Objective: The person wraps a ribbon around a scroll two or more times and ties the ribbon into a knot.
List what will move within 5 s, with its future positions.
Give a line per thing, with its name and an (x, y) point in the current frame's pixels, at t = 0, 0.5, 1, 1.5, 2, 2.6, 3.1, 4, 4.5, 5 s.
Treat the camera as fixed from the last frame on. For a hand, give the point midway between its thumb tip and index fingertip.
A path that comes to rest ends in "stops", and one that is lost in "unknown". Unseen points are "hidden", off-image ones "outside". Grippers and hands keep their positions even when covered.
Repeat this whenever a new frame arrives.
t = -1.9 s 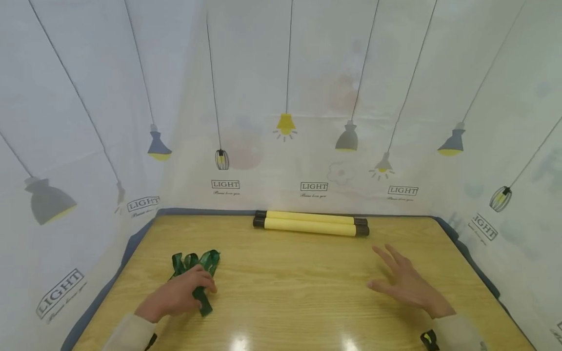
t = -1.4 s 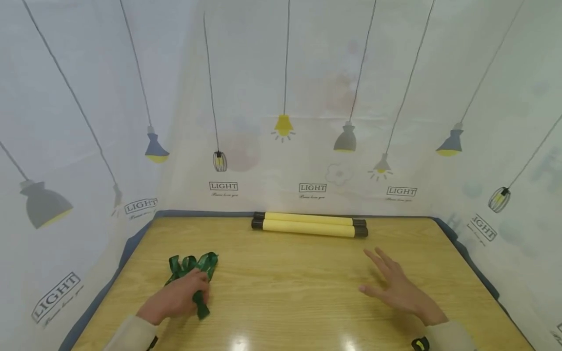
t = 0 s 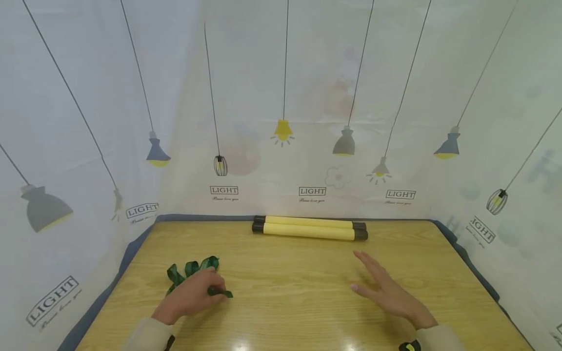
green ribbon: (193, 269) (194, 278) (200, 283) (211, 281) (212, 280) (214, 279) (214, 281) (271, 293) stops
left hand: (231, 292) (251, 285) (269, 284) (282, 286) (295, 292) (305, 295) (302, 300) (272, 298) (258, 297) (249, 294)
right hand: (350, 262) (346, 262) (337, 263) (325, 267) (310, 276) (303, 296) (303, 299) (323, 282) (331, 281) (345, 278)

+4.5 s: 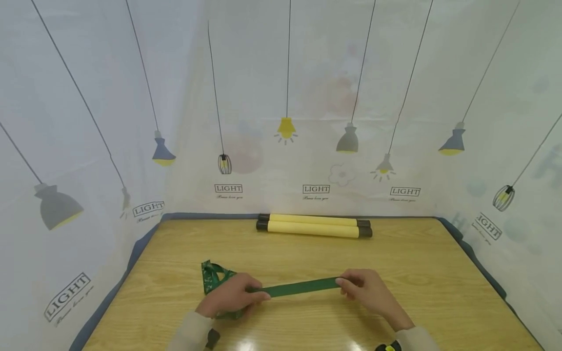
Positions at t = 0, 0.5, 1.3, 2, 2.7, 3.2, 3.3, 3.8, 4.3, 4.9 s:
green ribbon: (277, 291) (274, 288) (278, 278) (283, 276) (284, 278) (286, 286) stops
left hand: (263, 294) (254, 291) (231, 280) (224, 275) (220, 274) (220, 281) stops
right hand: (335, 278) (350, 275) (374, 267) (385, 269) (390, 269) (393, 275) (393, 275) (395, 276) (372, 249) (336, 230)

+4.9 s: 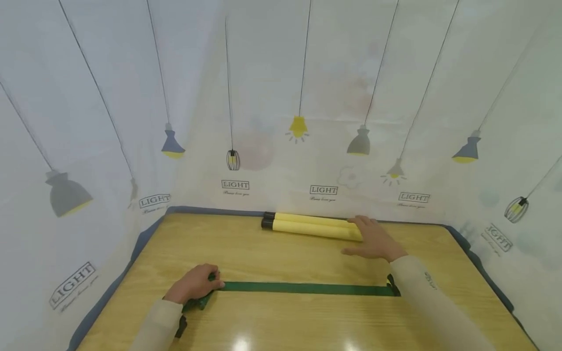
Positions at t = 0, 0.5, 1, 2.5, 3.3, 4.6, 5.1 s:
green ribbon: (290, 288) (291, 288) (290, 288) (289, 287) (290, 288) (284, 287) (276, 287)
yellow scroll with dark ends: (318, 226) (318, 226) (318, 225) (320, 226) (318, 228) (304, 277) (301, 285)
right hand: (343, 232) (321, 225) (314, 223) (314, 227) (319, 231) (300, 269) (296, 280)

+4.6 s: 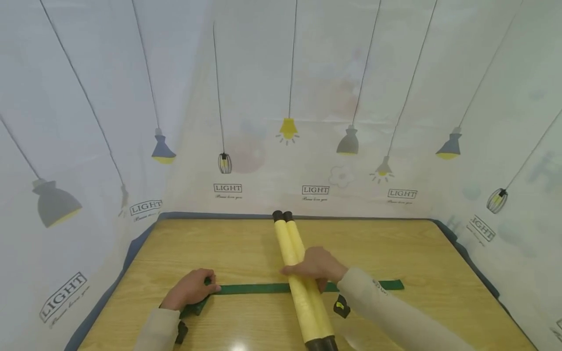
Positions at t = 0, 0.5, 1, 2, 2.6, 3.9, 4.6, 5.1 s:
yellow scroll with dark ends: (299, 276) (297, 284) (294, 288) stops
left hand: (221, 282) (221, 282) (221, 282) (222, 282) (222, 282) (215, 291) (210, 303) (194, 283)
right hand: (294, 268) (291, 279) (287, 285) (303, 268) (331, 279) (348, 275) (371, 264) (382, 265)

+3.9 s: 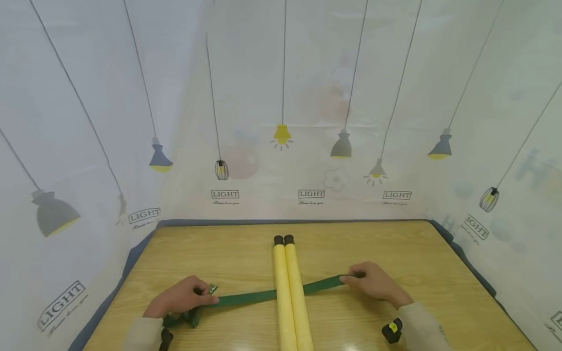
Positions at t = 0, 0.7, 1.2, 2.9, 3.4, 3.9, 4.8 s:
left hand: (212, 296) (208, 308) (192, 288) (124, 288) (111, 296) (155, 283) (233, 293)
right hand: (345, 277) (367, 265) (379, 266) (438, 254) (458, 261) (425, 257) (363, 279)

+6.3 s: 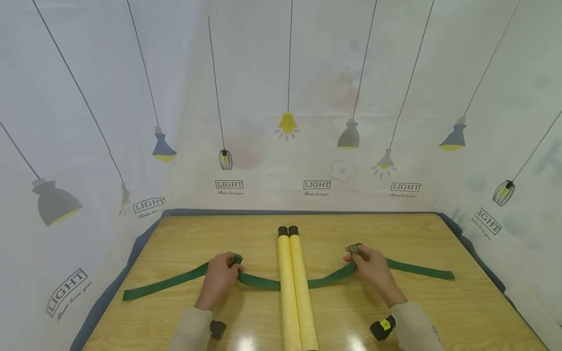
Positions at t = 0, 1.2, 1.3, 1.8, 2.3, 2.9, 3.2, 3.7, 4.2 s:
green ribbon: (277, 286) (284, 255) (286, 255) (294, 254) (297, 260) stops
left hand: (243, 260) (284, 251) (286, 253) (295, 259) (299, 262) (288, 258) (286, 254) (288, 250) (289, 250)
right hand: (347, 248) (309, 242) (305, 243) (296, 247) (295, 261) (317, 255) (323, 253) (291, 316) (299, 256)

